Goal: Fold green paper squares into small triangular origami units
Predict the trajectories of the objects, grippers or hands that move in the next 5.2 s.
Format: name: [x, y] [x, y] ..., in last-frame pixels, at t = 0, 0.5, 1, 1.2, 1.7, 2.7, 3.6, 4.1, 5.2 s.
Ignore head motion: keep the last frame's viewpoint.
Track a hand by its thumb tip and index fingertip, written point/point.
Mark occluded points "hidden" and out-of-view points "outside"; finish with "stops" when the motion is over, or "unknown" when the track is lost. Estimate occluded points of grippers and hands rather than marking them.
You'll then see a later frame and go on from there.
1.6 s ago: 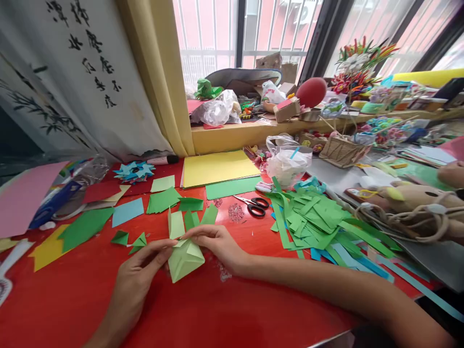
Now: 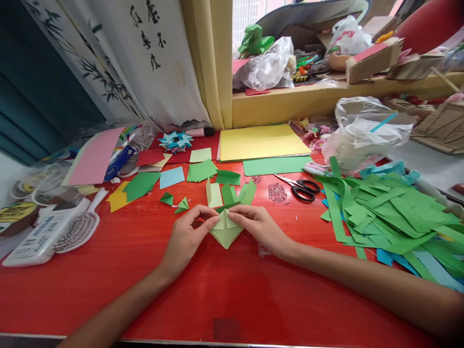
light green origami paper: [225, 229] [225, 236] [225, 238] [224, 236] [229, 221] [222, 219] [218, 218] [221, 230] [221, 225]
left hand: [218, 217]/[218, 219] [222, 220]/[222, 220] [223, 222]/[218, 225] [221, 220]/[216, 223] [226, 226]/[221, 213] [217, 216]/[215, 216] [216, 218]/[211, 206] [218, 222]/[230, 211] [220, 221]/[220, 219]
right hand: [230, 213]/[223, 220] [228, 219]/[224, 228] [225, 224]/[227, 235] [224, 228]/[237, 238] [230, 215]/[230, 223] [232, 213]/[224, 210] [230, 215]/[228, 222] [223, 230]/[229, 239] [226, 218]/[227, 225]

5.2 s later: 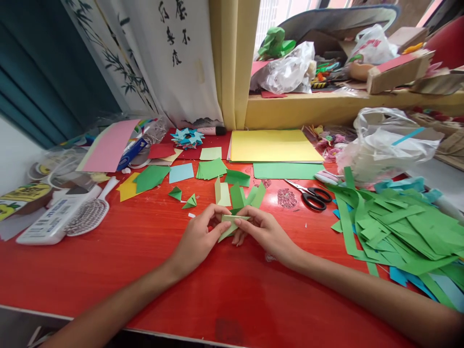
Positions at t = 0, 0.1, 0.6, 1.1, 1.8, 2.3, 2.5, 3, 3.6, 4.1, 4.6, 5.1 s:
light green origami paper: [231, 224] [232, 223] [233, 221] [234, 218] [251, 228] [253, 228] [254, 229] [253, 225] [253, 226] stops
left hand: [231, 221]/[230, 218] [231, 220]/[229, 220] [232, 224]/[227, 231] [232, 223]/[231, 231] [244, 227]/[245, 227] [245, 228]/[247, 225] [245, 229]/[249, 229] [245, 228]/[251, 230] [249, 231]/[251, 233] [249, 230]/[246, 232] stops
right hand: [237, 218]/[237, 225] [237, 219]/[237, 225] [236, 219]/[235, 226] [241, 214]/[239, 225] [258, 224]/[258, 231] [263, 225]/[263, 223] [263, 225]/[262, 225] [263, 225]/[261, 225] [261, 227]/[260, 227] [260, 226]/[259, 228] [262, 222]/[257, 218] [258, 222]/[255, 234]

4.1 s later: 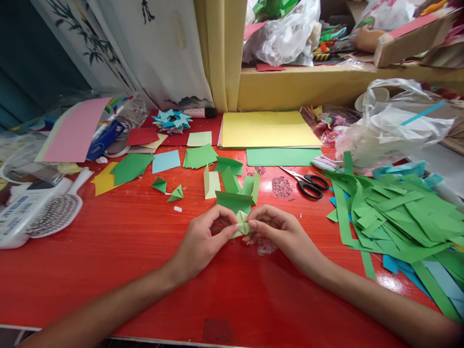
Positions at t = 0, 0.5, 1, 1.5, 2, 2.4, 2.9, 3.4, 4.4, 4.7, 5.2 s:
light green origami paper: [241, 224] [244, 224] [244, 225] [241, 223] [243, 233] [244, 233] [242, 229] [249, 236] [242, 219] [241, 220] [244, 217]
left hand: [239, 225]/[236, 227] [238, 225]/[235, 225] [236, 225]/[235, 227] [236, 224]/[232, 213] [243, 228]/[240, 231] [242, 227]/[238, 232] [237, 225]/[234, 229] [243, 241]/[259, 220] [239, 230]/[242, 217] [233, 226]/[242, 226] [232, 222]/[238, 223]
right hand: [251, 222]/[250, 223] [253, 217]/[248, 212] [249, 217]/[245, 230] [250, 221]/[250, 228] [248, 228]/[250, 240] [246, 231]/[248, 242] [249, 229]/[245, 240] [252, 231]/[251, 245] [252, 222]/[250, 235] stops

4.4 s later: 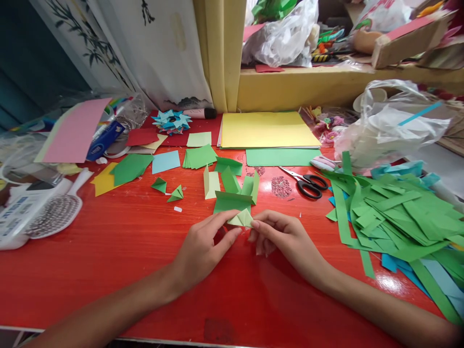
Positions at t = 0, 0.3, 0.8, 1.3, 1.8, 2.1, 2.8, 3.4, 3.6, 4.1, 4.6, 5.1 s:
light green origami paper: [242, 218] [241, 220] [244, 217] [243, 218] [235, 228] [234, 238] [237, 243] [242, 223] [242, 224] [188, 184] [194, 174] [194, 174]
light green creased paper square: [212, 184] [212, 184] [212, 184] [212, 184] [212, 184] [212, 184] [212, 184] [212, 184] [212, 184] [212, 184] [212, 183] [255, 225]
left hand: [239, 230]/[242, 217] [233, 225]/[242, 225] [232, 222]/[238, 223] [234, 221]/[236, 231] [241, 229]/[237, 238] [241, 237]/[235, 249] [239, 233]/[240, 249] [234, 225]/[244, 226] [230, 226]/[242, 220] [183, 179]/[190, 180] [210, 197]/[215, 185] [232, 257]/[250, 252]
right hand: [252, 222]/[250, 235] [252, 223]/[250, 235] [254, 221]/[253, 236] [253, 221]/[253, 236] [247, 234]/[243, 241] [245, 240]/[247, 252] [245, 241]/[251, 256] [252, 223]/[254, 240] [252, 223]/[254, 240] [254, 217]/[254, 237] [251, 222]/[252, 243] [249, 238]/[241, 213]

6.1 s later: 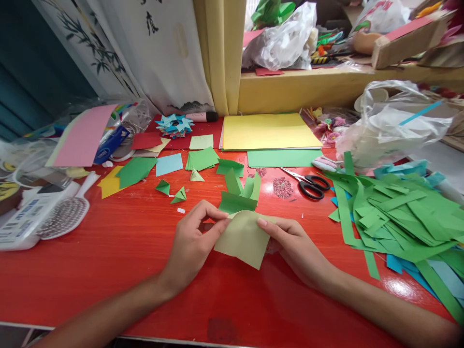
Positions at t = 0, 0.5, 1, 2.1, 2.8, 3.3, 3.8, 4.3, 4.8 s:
light green creased paper square: [244, 239] [254, 249] [255, 250] [255, 251] [255, 250] [258, 245] [253, 249] [253, 243] [251, 243]
left hand: [227, 220]/[227, 225] [233, 245]/[244, 239] [232, 247]/[249, 241] [237, 250]/[248, 245] [238, 247]/[249, 241] [240, 240]/[250, 242] [243, 232]/[241, 233] [245, 230]/[242, 239] [244, 228]/[233, 243]
right hand: [259, 220]/[249, 235] [262, 218]/[252, 238] [260, 220]/[251, 239] [256, 223]/[239, 225] [251, 235]/[238, 223] [251, 234]/[245, 217] [248, 243]/[243, 216] [248, 240]/[243, 228] [244, 246]/[240, 240]

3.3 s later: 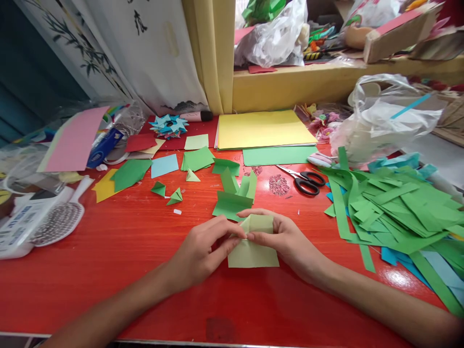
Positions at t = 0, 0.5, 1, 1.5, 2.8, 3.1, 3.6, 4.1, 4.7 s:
light green creased paper square: [253, 244] [249, 248] [248, 242] [247, 242] [249, 253] [251, 245] [255, 234] [249, 246] [250, 253]
left hand: [236, 239]/[245, 240] [239, 231]/[237, 232] [240, 229]/[238, 238] [239, 227]/[230, 242] [239, 228]/[235, 238] [241, 231]/[233, 242] [240, 234]/[230, 244] [236, 226]/[232, 236] [237, 227]/[237, 236]
right hand: [246, 233]/[240, 215] [243, 241]/[239, 215] [243, 239]/[239, 227] [240, 245]/[236, 239] [241, 250]/[240, 252] [243, 241]/[240, 241] [248, 226]/[246, 227] [250, 225]/[236, 220] [255, 229]/[237, 227]

